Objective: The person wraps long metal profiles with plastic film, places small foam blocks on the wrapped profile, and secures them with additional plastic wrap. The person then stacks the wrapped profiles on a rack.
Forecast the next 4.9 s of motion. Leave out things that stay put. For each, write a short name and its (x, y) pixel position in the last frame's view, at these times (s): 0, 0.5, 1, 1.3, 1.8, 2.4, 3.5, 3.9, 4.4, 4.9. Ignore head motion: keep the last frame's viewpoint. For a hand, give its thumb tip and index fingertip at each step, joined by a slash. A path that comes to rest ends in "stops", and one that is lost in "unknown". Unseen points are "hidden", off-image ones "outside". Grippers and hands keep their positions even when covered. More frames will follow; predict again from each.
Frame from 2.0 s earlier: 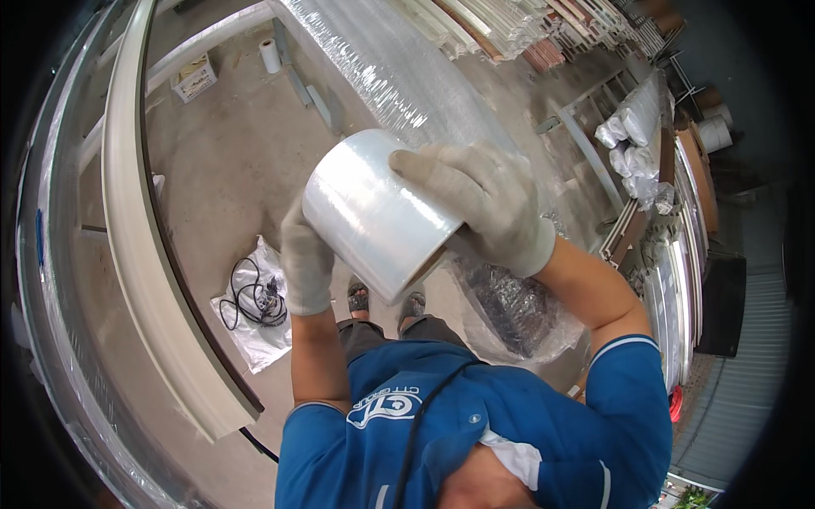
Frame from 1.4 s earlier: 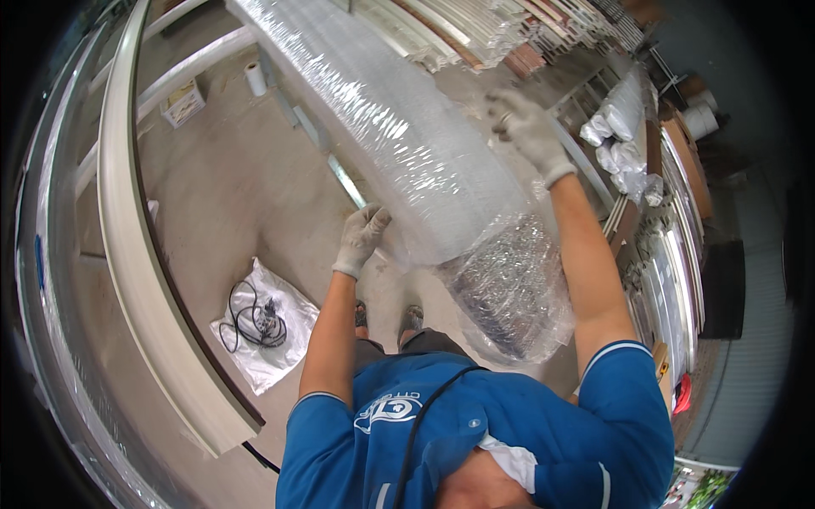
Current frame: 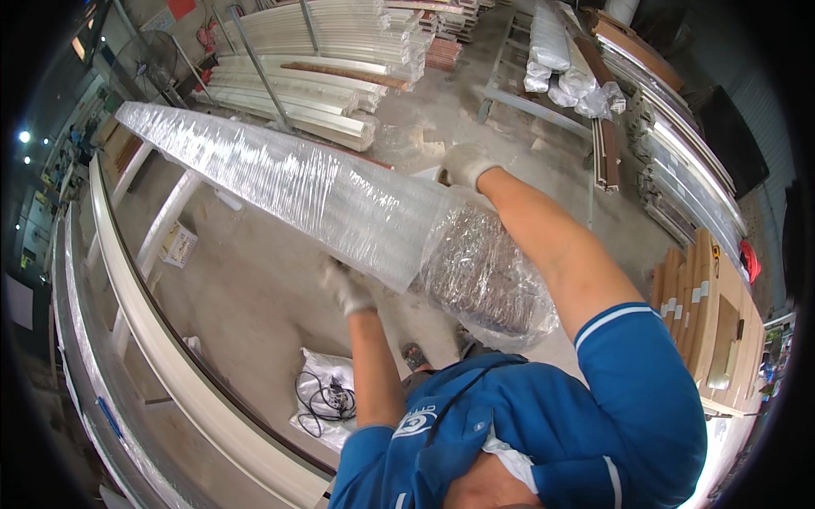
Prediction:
wide roll of clear stretch film: (433, 176) (458, 113) (459, 66) (485, 150) (471, 183) (407, 348) (486, 196) (504, 133) (490, 328) (462, 350)
left hand: (326, 254)/(330, 246) (505, 226)/(467, 218) (484, 197)/(467, 201) (475, 195)/(473, 168) (432, 301)/(393, 225) (407, 350)/(397, 334) (437, 302)/(418, 294) (526, 232)/(501, 233) (427, 416)/(383, 311) (449, 332)/(442, 324)
right hand: (446, 176)/(447, 172) (481, 114)/(479, 115) (485, 87)/(464, 85) (510, 137)/(489, 133) (463, 196)/(452, 170) (431, 290)/(413, 248) (501, 200)/(500, 199) (521, 132)/(510, 132) (534, 304)/(513, 261) (499, 348)/(495, 326)

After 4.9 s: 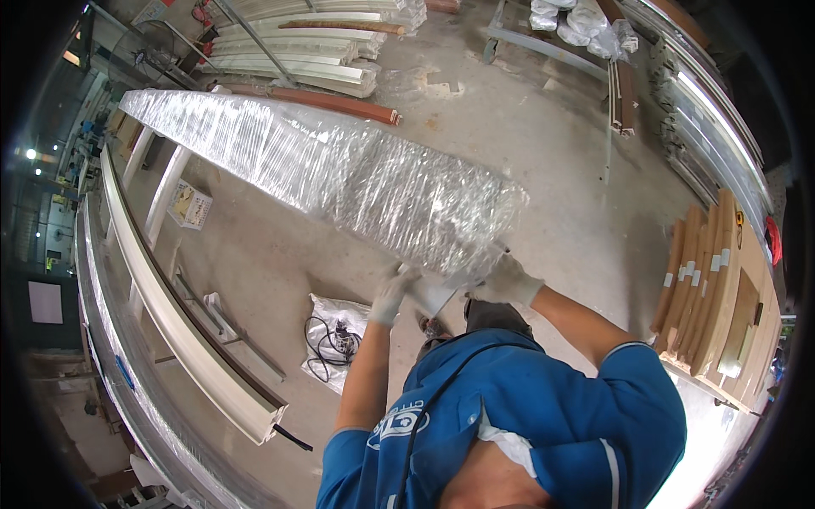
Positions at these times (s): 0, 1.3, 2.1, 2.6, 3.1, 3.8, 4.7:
wide roll of clear stretch film: (430, 293) (405, 339) (484, 217) (502, 138) (424, 194) (461, 185) (265, 301)
left hand: (415, 273)/(412, 264) (398, 342)/(390, 321) (434, 269)/(429, 274) (453, 227)/(453, 229) (461, 283)/(399, 360) (444, 242)/(435, 239) (414, 250)/(416, 263)
right hand: (469, 293)/(466, 268) (428, 350)/(407, 341) (493, 167)/(441, 172) (508, 109)/(456, 136) (417, 120)/(273, 221) (407, 145)/(392, 156) (234, 303)/(228, 333)

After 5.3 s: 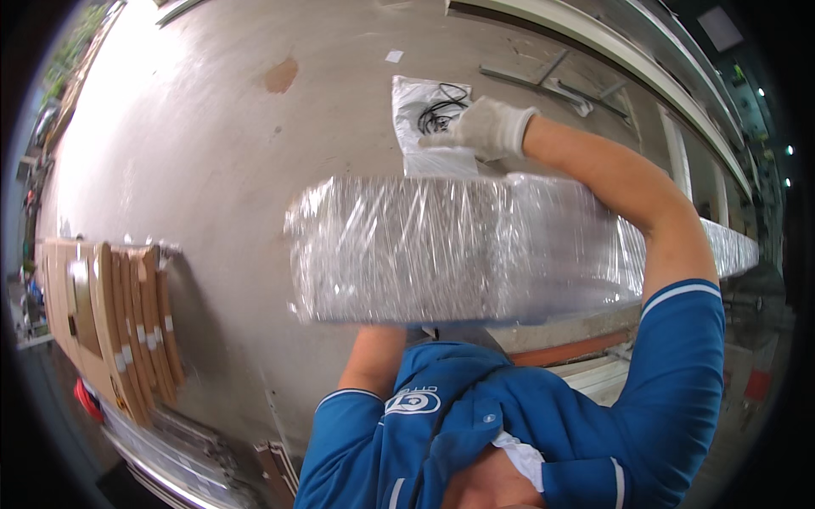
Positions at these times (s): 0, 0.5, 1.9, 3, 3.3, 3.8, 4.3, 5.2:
wide roll of clear stretch film: (441, 160) (458, 413) (406, 138) (486, 123) (500, 199) (508, 402) (510, 101) (492, 106)
left hand: (431, 242)/(422, 230) (369, 474)/(264, 372) (318, 218)/(314, 211) (489, 371)/(501, 336) (450, 250)/(441, 243) (485, 452)/(458, 400) (538, 165)/(537, 112) (541, 187)/(496, 192)
right hand: (466, 144)/(434, 134) (521, 351)/(492, 504) (426, 135)/(388, 111) (502, 109)/(498, 89) (494, 156)/(481, 154) (633, 303)/(642, 288) (519, 93)/(479, 83) (489, 90)/(485, 84)

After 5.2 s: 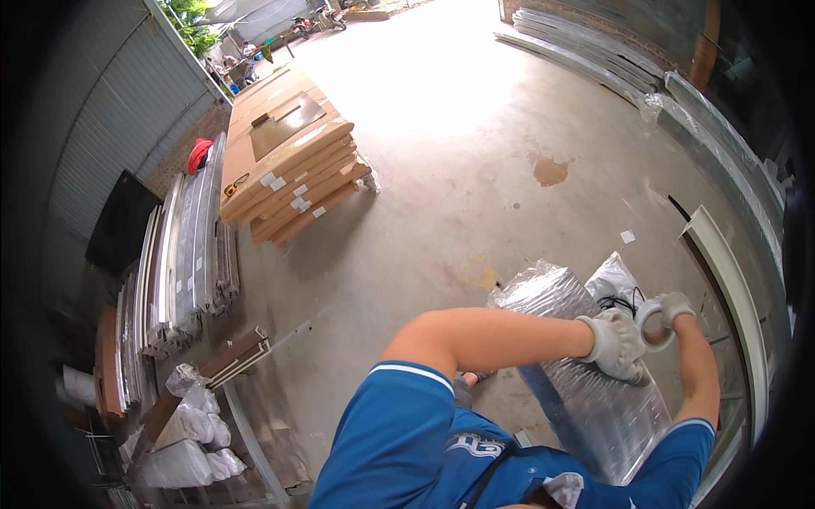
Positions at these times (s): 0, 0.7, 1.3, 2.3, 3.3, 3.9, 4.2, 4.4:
wide roll of clear stretch film: (653, 326) hidden outside hidden hidden hidden hidden hidden
left hand: (637, 375)/(614, 359) (638, 486)/(677, 410) outside outside unknown

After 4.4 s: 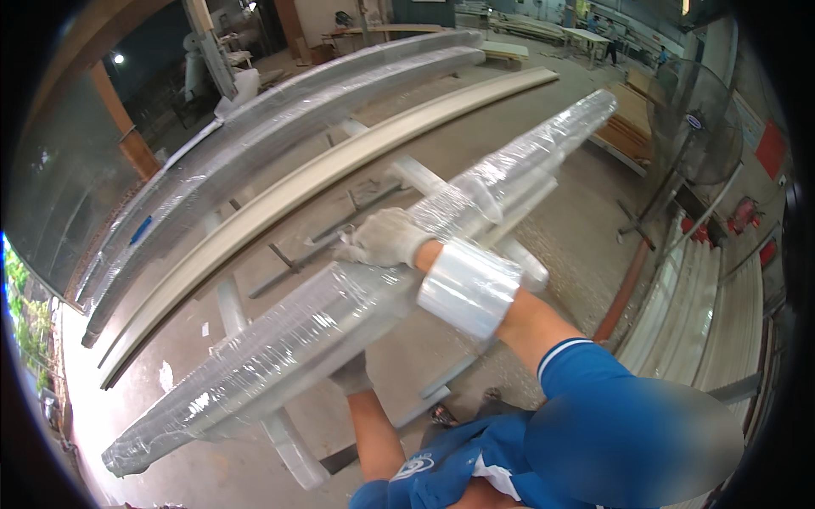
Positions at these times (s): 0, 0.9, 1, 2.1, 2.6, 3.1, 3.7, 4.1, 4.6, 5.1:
wide roll of clear stretch film: (469, 289) (482, 263) (473, 250) (431, 199) (596, 211) (700, 228) (666, 191) (620, 154) (608, 138) hidden
long film-wrapped bundle of profiles: (382, 274) (352, 288) (350, 281) (345, 229) (331, 224) (331, 224) (331, 224) (483, 146) (505, 130) (491, 153)
left hand: (347, 329)/(323, 315) (328, 307)/(300, 294) (327, 303)/(300, 290) (275, 338)/(297, 324) (329, 337)/(352, 333) (529, 202)/(541, 207) (449, 121)/(434, 129) (451, 126)/(445, 129) (446, 136)/(440, 134) (454, 133)/(443, 134)
right hand: (335, 261)/(371, 254) (358, 276)/(323, 241) (352, 272)/(322, 236) (305, 192)/(299, 170) unknown

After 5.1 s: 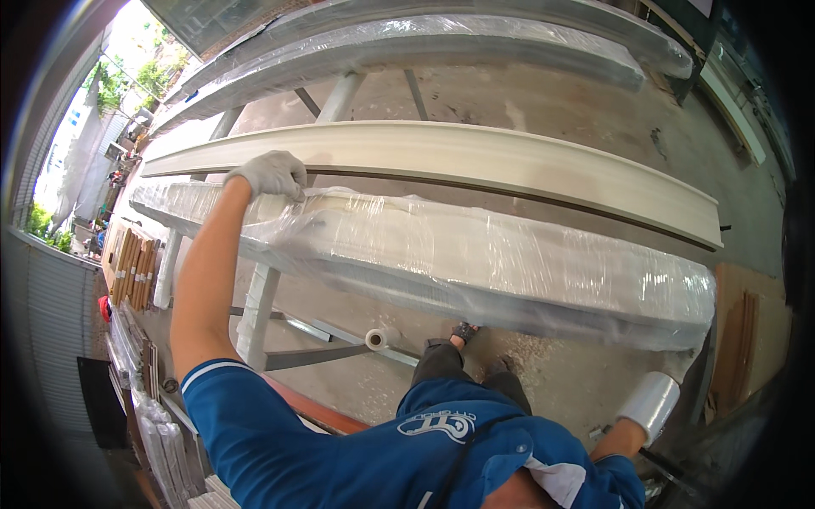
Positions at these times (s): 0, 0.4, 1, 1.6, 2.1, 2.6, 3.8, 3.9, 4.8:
wide roll of clear stretch film: hidden hidden hidden (629, 492) (622, 493) (615, 445) (485, 379) (468, 382) (163, 265)
long film-wrapped bundle of profiles: (376, 248) (379, 252) (355, 303) (391, 352) (460, 386) (396, 328) hidden hidden (221, 316)
left hand: (295, 198)/(298, 187) (292, 199)/(287, 189) (285, 237)/(279, 225) (283, 239)/(272, 235) (371, 296)/(363, 274) (348, 324)/(324, 311) (483, 387)/(459, 383) (469, 387)/(454, 386) (356, 441)/(359, 433)

